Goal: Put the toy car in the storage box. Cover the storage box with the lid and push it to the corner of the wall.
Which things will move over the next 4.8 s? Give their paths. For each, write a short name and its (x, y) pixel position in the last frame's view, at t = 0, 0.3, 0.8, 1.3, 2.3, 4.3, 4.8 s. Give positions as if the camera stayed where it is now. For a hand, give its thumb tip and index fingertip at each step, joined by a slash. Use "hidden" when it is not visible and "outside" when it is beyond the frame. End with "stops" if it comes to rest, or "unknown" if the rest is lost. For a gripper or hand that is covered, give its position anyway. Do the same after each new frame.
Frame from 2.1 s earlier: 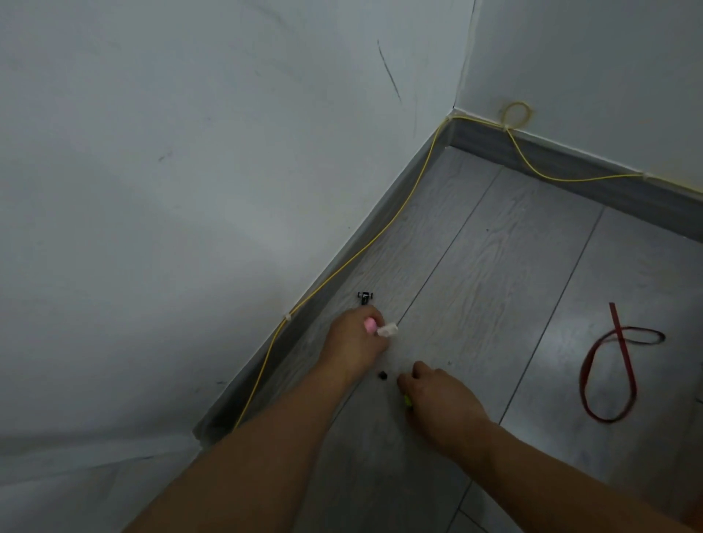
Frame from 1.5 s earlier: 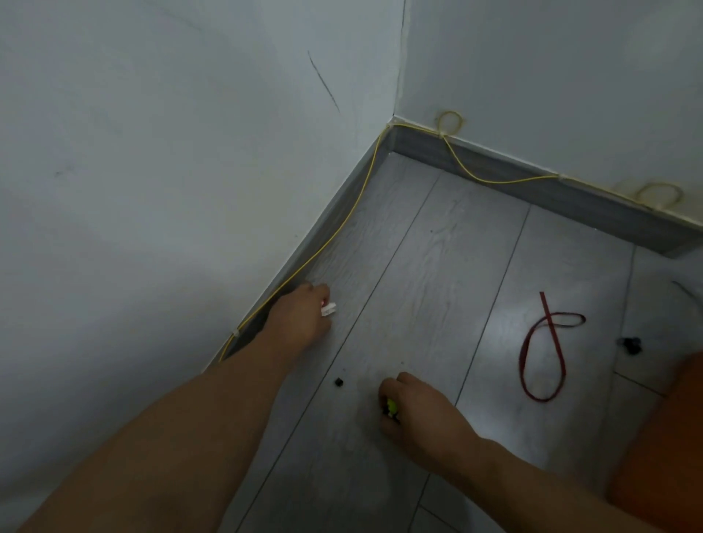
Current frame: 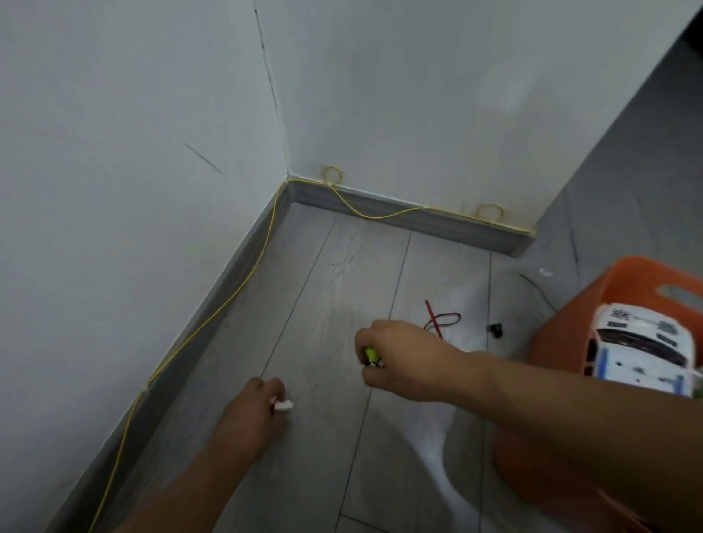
small pink and white toy pieces: (281, 406) (407, 304) outside outside outside stops
small green and black toy: (372, 356) (572, 270) outside hidden hidden hidden hidden
left hand: (286, 410)/(282, 404) (415, 320)/(419, 307) outside outside outside unknown
right hand: (361, 368)/(363, 357) (539, 284)/(543, 288) outside outside outside outside outside

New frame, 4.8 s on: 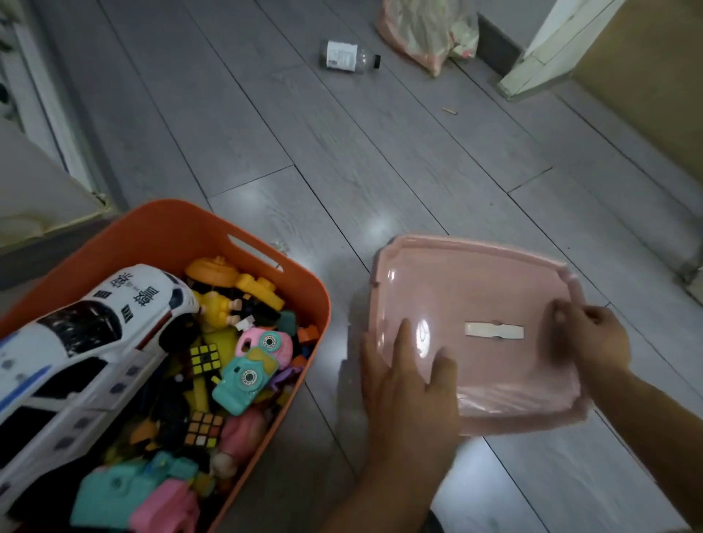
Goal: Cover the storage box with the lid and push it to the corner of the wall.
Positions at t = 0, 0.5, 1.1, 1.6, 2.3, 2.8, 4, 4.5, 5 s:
white toy police car: (88, 374) (88, 374) (88, 374) (88, 374) (88, 374) hidden hidden (89, 381) outside
pink plastic box lid: (481, 333) (270, 241) (132, 415) (150, 405) (262, 375) hidden hidden hidden (287, 280)
right hand: (557, 306)/(564, 317) (361, 131)/(376, 143) (154, 279)/(199, 226) (147, 281)/(187, 197) (182, 190)/(199, 197) unknown

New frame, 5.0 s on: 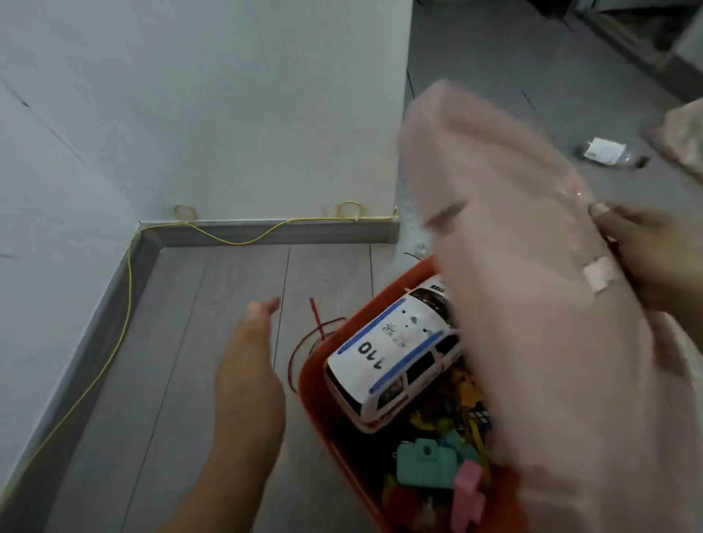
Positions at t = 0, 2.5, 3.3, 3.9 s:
pink plastic box lid: (555, 313) (79, 416) (55, 418) (51, 432)
left hand: (255, 308)/(280, 293) outside outside outside
right hand: (587, 212)/(575, 226) (39, 275)/(100, 293) outside/(113, 300) (8, 306)/(63, 272)

